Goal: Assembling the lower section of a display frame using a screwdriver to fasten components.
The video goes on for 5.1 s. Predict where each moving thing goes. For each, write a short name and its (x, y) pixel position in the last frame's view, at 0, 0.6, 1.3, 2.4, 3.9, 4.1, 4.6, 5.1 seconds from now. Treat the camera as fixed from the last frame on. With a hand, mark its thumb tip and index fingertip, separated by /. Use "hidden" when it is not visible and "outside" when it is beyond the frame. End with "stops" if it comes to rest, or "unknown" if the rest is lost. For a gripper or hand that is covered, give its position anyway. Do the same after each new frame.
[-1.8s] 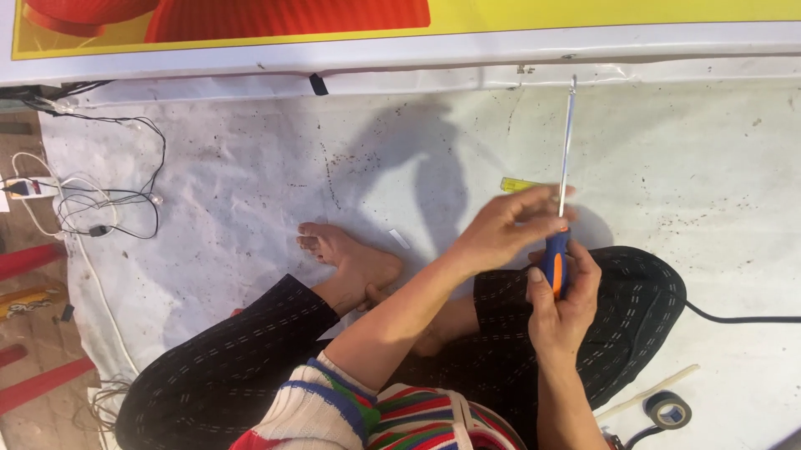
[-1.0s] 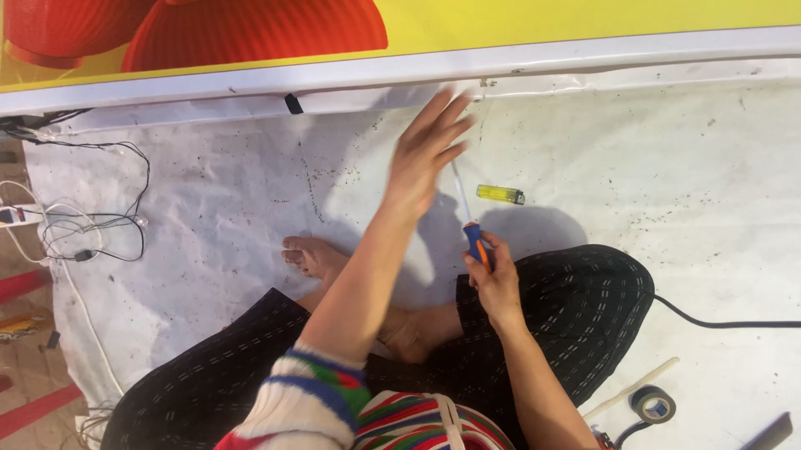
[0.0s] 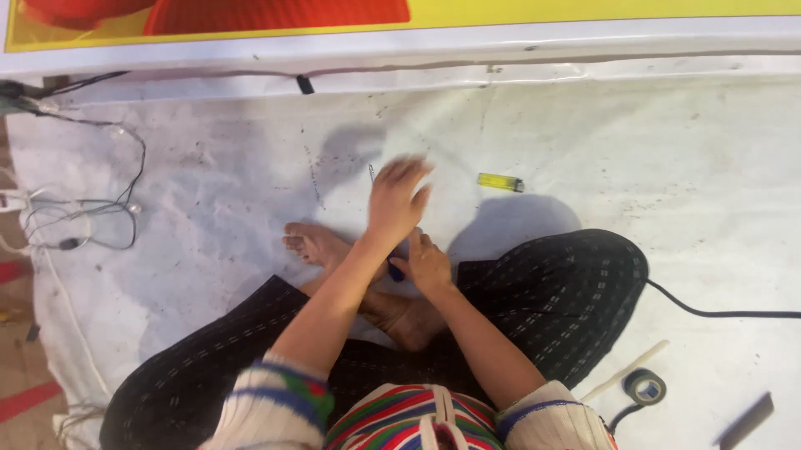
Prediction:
blue and orange screwdriver: (386, 231) (439, 211) (508, 173) (493, 175) (501, 173) (498, 169) (498, 175) (505, 175)
left hand: (427, 190)/(431, 169) (470, 93)/(464, 70) (479, 98)/(463, 76) (475, 99)/(461, 83) (510, 191)/(520, 185) (512, 192)/(515, 187) (511, 198)/(512, 190) (524, 198)/(520, 192)
right hand: (396, 263)/(412, 232) (455, 242)/(453, 229) (514, 212)/(524, 205) (482, 230)/(501, 208) (508, 218)/(497, 216) (489, 228)/(509, 206) (486, 236)/(508, 213) (496, 231)/(520, 209)

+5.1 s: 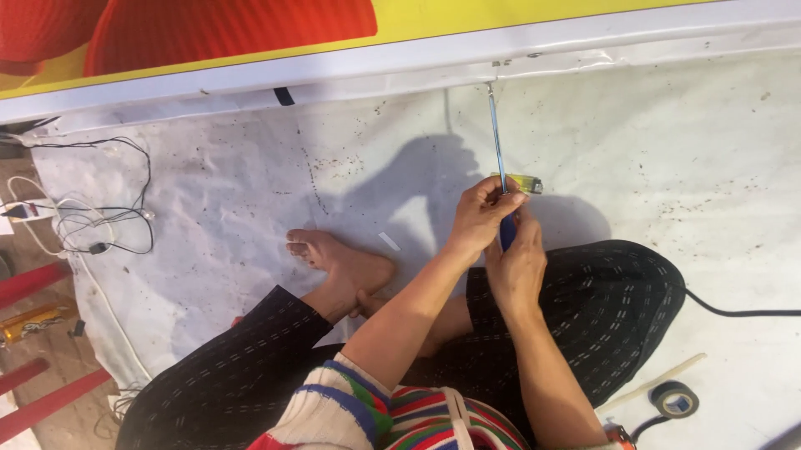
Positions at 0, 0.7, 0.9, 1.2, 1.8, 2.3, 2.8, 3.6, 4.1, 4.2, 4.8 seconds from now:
left hand: (523, 198)/(519, 190) (511, 194)/(517, 179) (505, 192)/(510, 178) (511, 197)/(514, 178) (505, 186)/(514, 167) (504, 184)/(507, 166) (511, 188)/(501, 170) (508, 193)/(503, 171) (506, 194)/(504, 172) (505, 195)/(502, 173) (506, 213)/(503, 188)
right hand: (492, 232)/(520, 208) (485, 230)/(496, 212) (488, 226)/(493, 210) (488, 229)/(496, 219) (501, 221)/(493, 211) (489, 222)/(490, 210) (479, 224)/(481, 212) (480, 225)/(480, 210) (481, 227)/(482, 207) (479, 227)/(481, 207) (479, 242)/(483, 221)

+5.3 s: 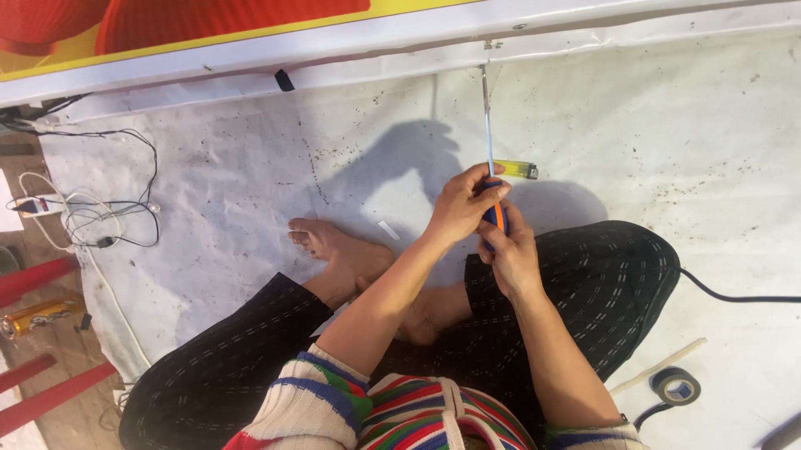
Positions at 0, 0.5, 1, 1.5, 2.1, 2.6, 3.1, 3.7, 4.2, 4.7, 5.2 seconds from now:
blue and orange screwdriver: (489, 157) (491, 157) (493, 160) (482, 160) (512, 158) (514, 151) (513, 149) (518, 148) (517, 148) (503, 156) (474, 156)
left hand: (507, 193)/(505, 171) (508, 188)/(506, 168) (508, 191)/(505, 171) (493, 181)/(496, 170) (522, 203)/(519, 180) (526, 196)/(525, 173) (527, 198)/(526, 173) (530, 198)/(529, 173) (531, 196)/(529, 171) (455, 184)/(452, 156) (258, 69)/(263, 47)
right hand: (482, 222)/(484, 203) (481, 220)/(483, 202) (483, 222)/(483, 206) (469, 227)/(485, 208) (486, 236)/(503, 204) (492, 231)/(506, 198) (490, 231)/(505, 200) (494, 232)/(510, 201) (495, 233)/(510, 200) (487, 221)/(489, 212) (472, 211)/(480, 198)

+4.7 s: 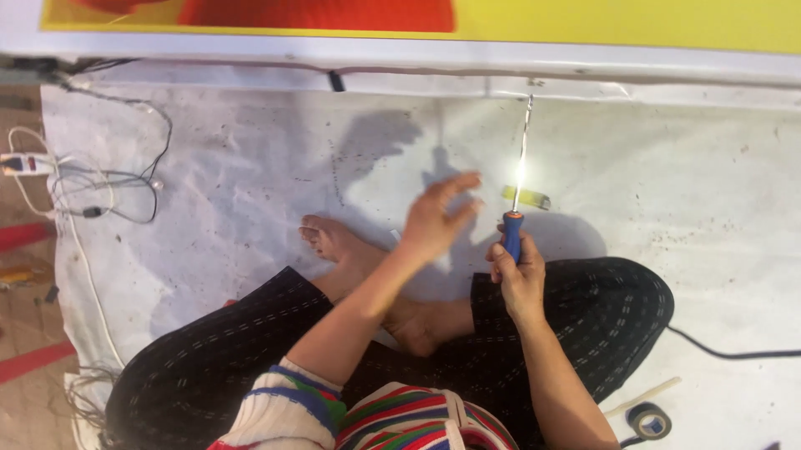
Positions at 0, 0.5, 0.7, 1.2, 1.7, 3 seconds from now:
blue and orange screwdriver: (518, 185) (487, 181) (486, 181) (483, 185) (485, 185) (478, 190)
left hand: (477, 206)/(476, 179) (308, 68)/(313, 49) (306, 62)/(314, 56) (303, 64)/(313, 58) (307, 65)/(312, 57) (293, 32)/(309, 32)
right hand: (497, 244)/(498, 235) (480, 233)/(486, 221) (482, 232)/(489, 221) (482, 232)/(502, 221) stops

